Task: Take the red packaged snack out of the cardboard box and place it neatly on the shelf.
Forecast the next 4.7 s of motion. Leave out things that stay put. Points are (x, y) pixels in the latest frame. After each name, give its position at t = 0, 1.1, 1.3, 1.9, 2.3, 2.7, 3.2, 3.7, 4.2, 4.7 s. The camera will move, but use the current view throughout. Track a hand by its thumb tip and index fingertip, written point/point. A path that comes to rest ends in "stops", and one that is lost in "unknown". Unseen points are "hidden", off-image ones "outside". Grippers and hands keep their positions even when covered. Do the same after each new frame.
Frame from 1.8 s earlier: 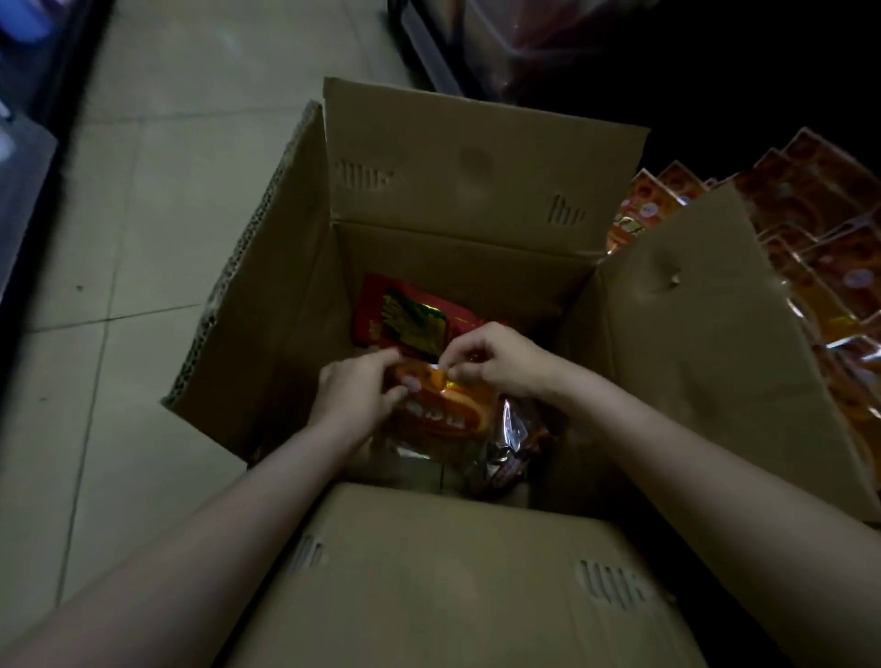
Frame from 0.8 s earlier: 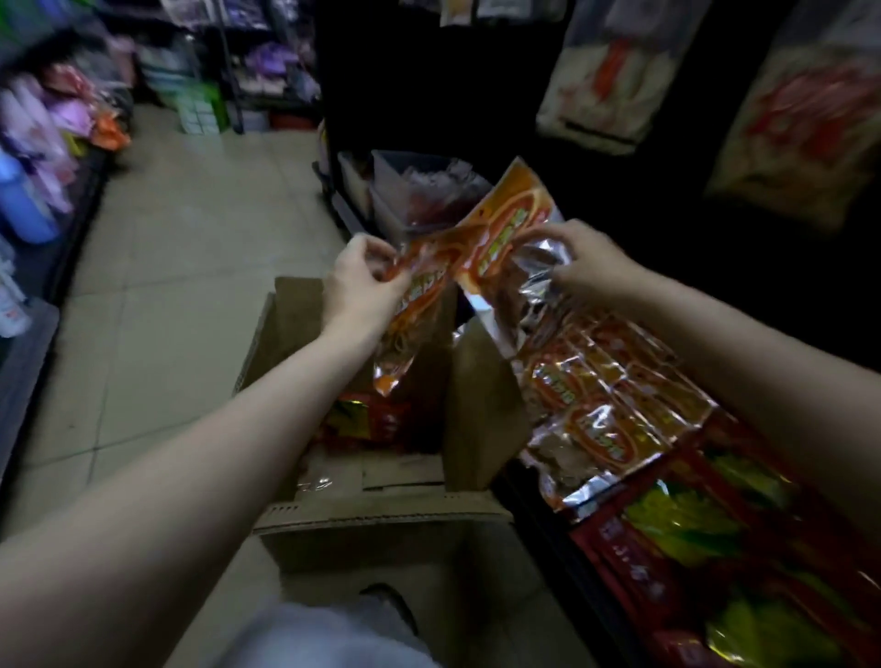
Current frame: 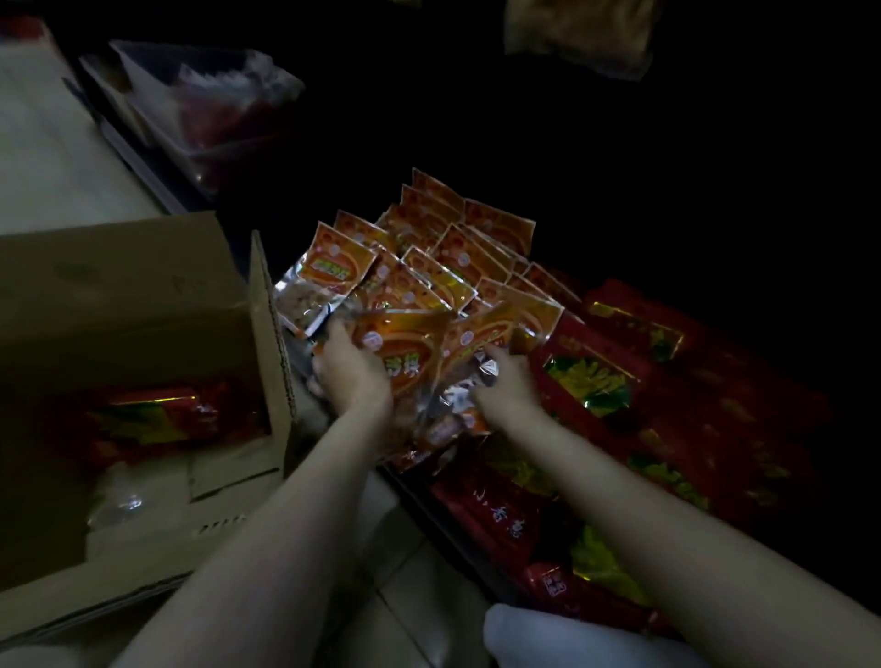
orange snack packet: (395, 379) (318, 330) (306, 322) (324, 326) (328, 336) (335, 335) (331, 326) (336, 330) stops
orange snack packet: (468, 372) (392, 350) (380, 346) (426, 354) (427, 368) (439, 358) (439, 371) (437, 382) (445, 360) (434, 391)

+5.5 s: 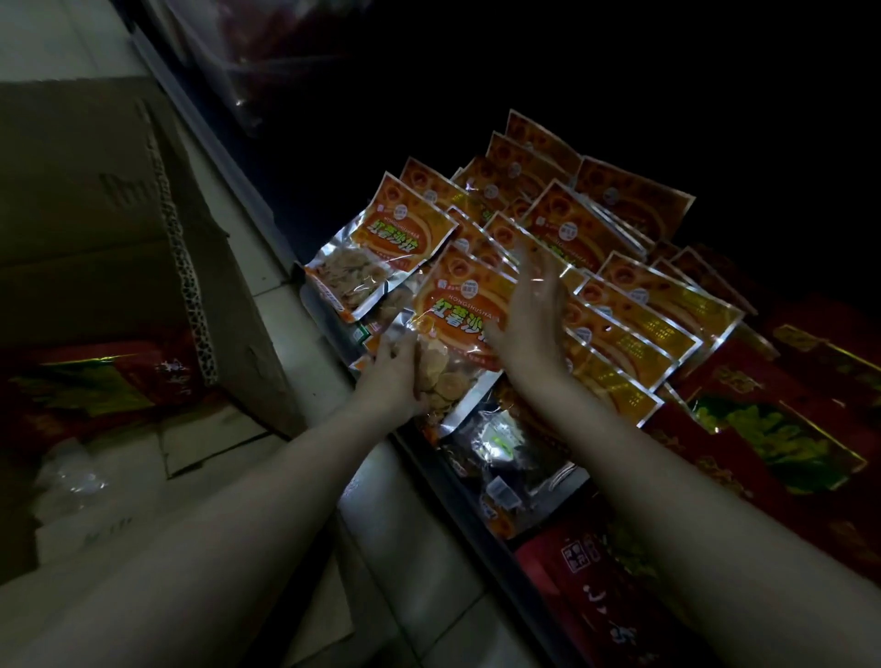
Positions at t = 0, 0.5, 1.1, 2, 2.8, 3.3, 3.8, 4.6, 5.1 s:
orange snack packet: (447, 337) (464, 308) (459, 323) (448, 308) (442, 324) stops
orange snack packet: (544, 434) (544, 434) (558, 422) (538, 378) (525, 399) (540, 397) (531, 399) stops
red snack packet: (94, 388) (94, 388) (94, 388) (94, 388) (94, 388) (94, 388) (94, 388) (68, 412) outside
left hand: (430, 407)/(413, 328) (442, 376)/(427, 292) (469, 420)/(459, 336) (481, 404)/(437, 342) (520, 483)/(483, 400) (506, 412)/(489, 360) outside outside outside
right hand: (486, 316)/(520, 236) (472, 358)/(468, 284) (578, 373)/(571, 309) (588, 361)/(592, 317) (546, 450)/(532, 373) (576, 426)/(573, 360) (225, 183)/(281, 123) (148, 395)/(141, 373) outside

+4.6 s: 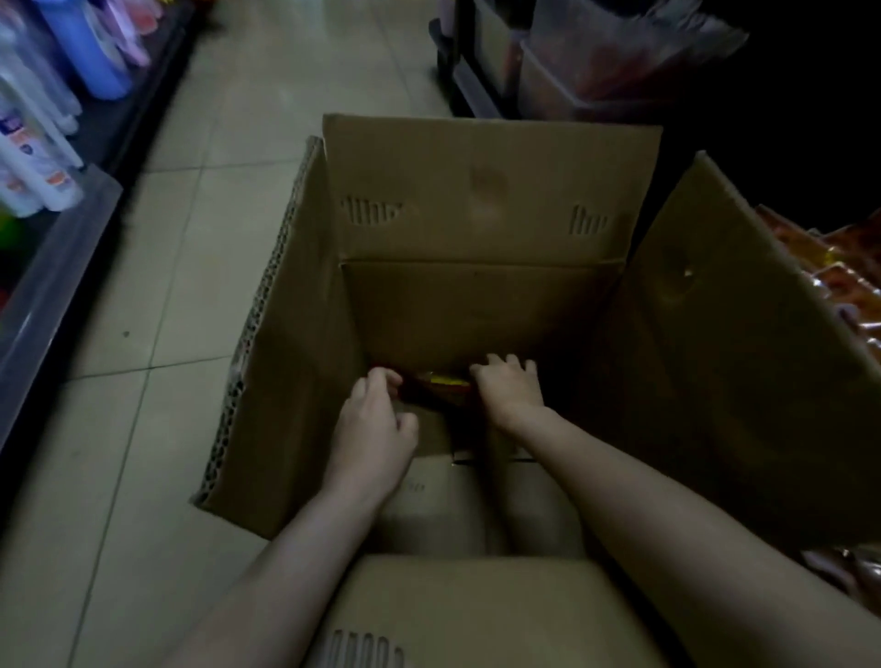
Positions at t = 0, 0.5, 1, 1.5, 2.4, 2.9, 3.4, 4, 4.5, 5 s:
red snack packet: (440, 388) (725, 95) hidden outside outside outside outside outside hidden hidden
left hand: (403, 403)/(400, 374) (689, 309)/(503, 162) unknown
right hand: (482, 391)/(472, 367) (783, 213)/(805, 139) unknown

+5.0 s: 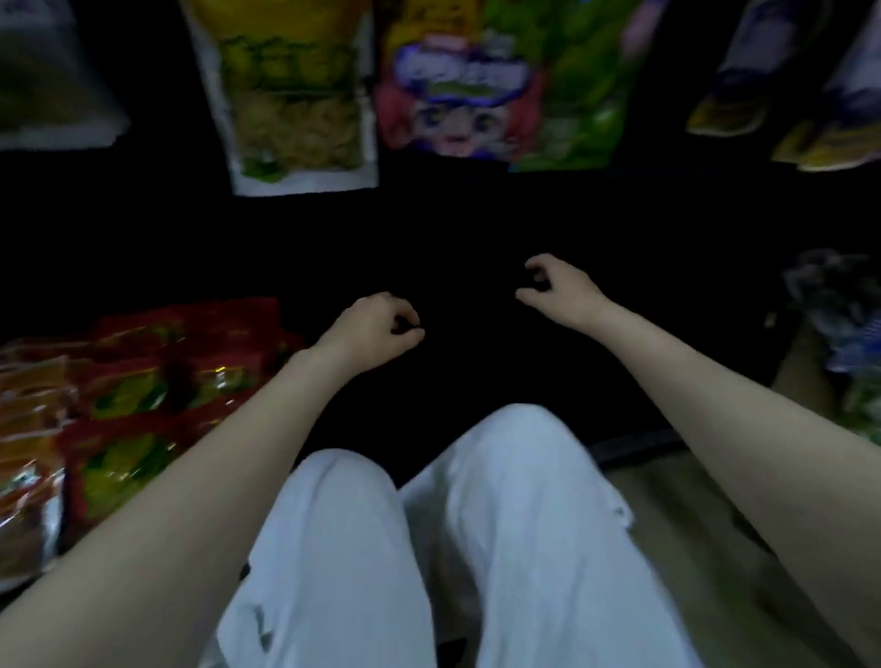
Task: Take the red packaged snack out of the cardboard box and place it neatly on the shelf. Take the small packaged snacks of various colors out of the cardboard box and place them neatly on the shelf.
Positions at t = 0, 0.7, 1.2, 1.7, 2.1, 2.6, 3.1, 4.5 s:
green and white snack bag: hidden outside outside outside (825, 393) (796, 400) (777, 393) (442, 395)
olive-gold and white snack bag: hidden outside outside outside outside (878, 449) outside (497, 411)
left hand: (419, 333)/(415, 321) (795, 365)/(784, 363) (761, 392)/(759, 377) (859, 384)/(804, 380) (820, 372)/(785, 360) (794, 379)/(770, 365) (771, 370)/(747, 358) (467, 421)/(452, 381)
right hand: (514, 292)/(522, 264) outside outside outside outside outside outside (501, 417)/(495, 379)

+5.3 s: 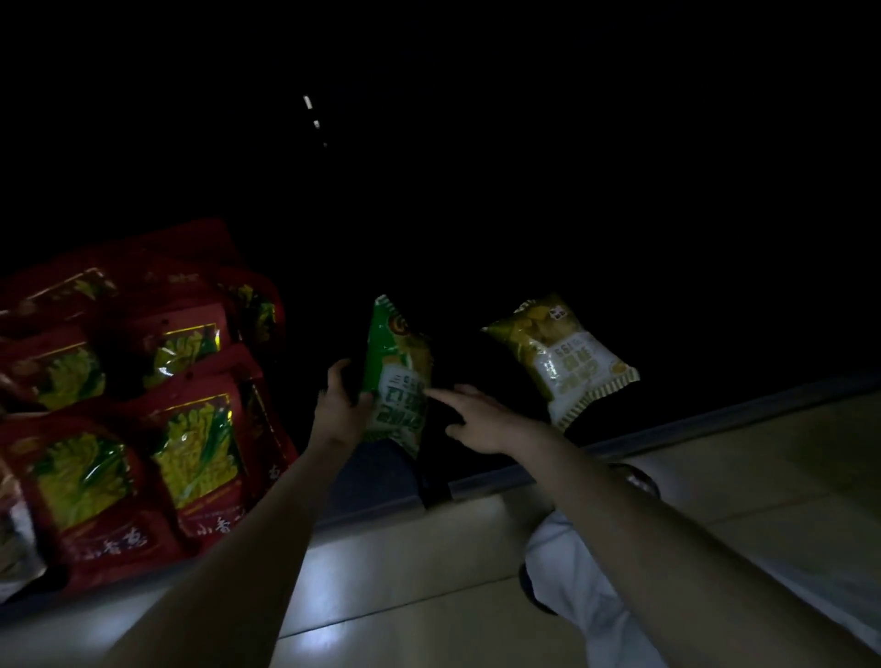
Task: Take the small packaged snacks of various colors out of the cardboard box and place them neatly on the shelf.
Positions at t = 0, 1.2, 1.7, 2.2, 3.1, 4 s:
green and white snack bag: (396, 379) (342, 303) (367, 326) (373, 327) (338, 282) (337, 272)
olive-gold and white snack bag: (564, 358) (564, 358) (564, 358) (564, 358) (564, 358) (474, 370)
left hand: (370, 391)/(349, 358) (351, 343)/(309, 316) (334, 335)/(329, 316) (343, 344)/(321, 312) (349, 309)/(314, 283) (462, 397)/(441, 382)
right hand: (445, 423)/(423, 382) (390, 348)/(403, 304) (422, 336)/(430, 301) (407, 353)/(418, 328) (370, 316)/(373, 271) (480, 382)/(501, 340)

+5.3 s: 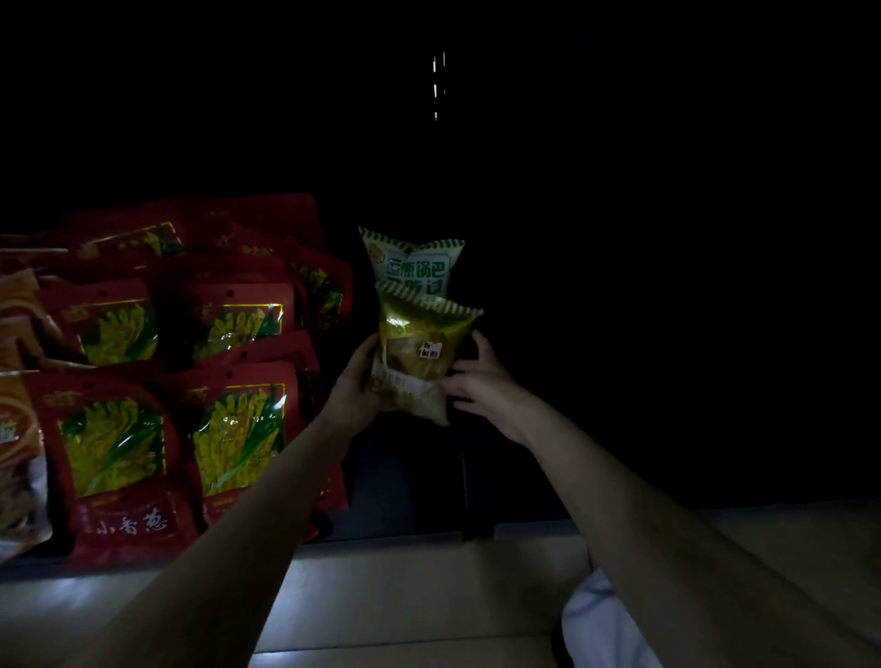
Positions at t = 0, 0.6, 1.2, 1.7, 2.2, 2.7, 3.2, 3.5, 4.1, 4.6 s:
olive-gold and white snack bag: (420, 351) (448, 422) (400, 333) (407, 353) (546, 446) hidden hidden hidden hidden hidden
left hand: (404, 394)/(378, 339) (399, 434)/(384, 400) (390, 376)/(351, 323) (414, 355)/(384, 319) outside outside outside outside outside outside
right hand: (435, 383)/(468, 332) (456, 423)/(453, 366) (424, 364)/(440, 331) (539, 357)/(540, 328) outside outside unknown

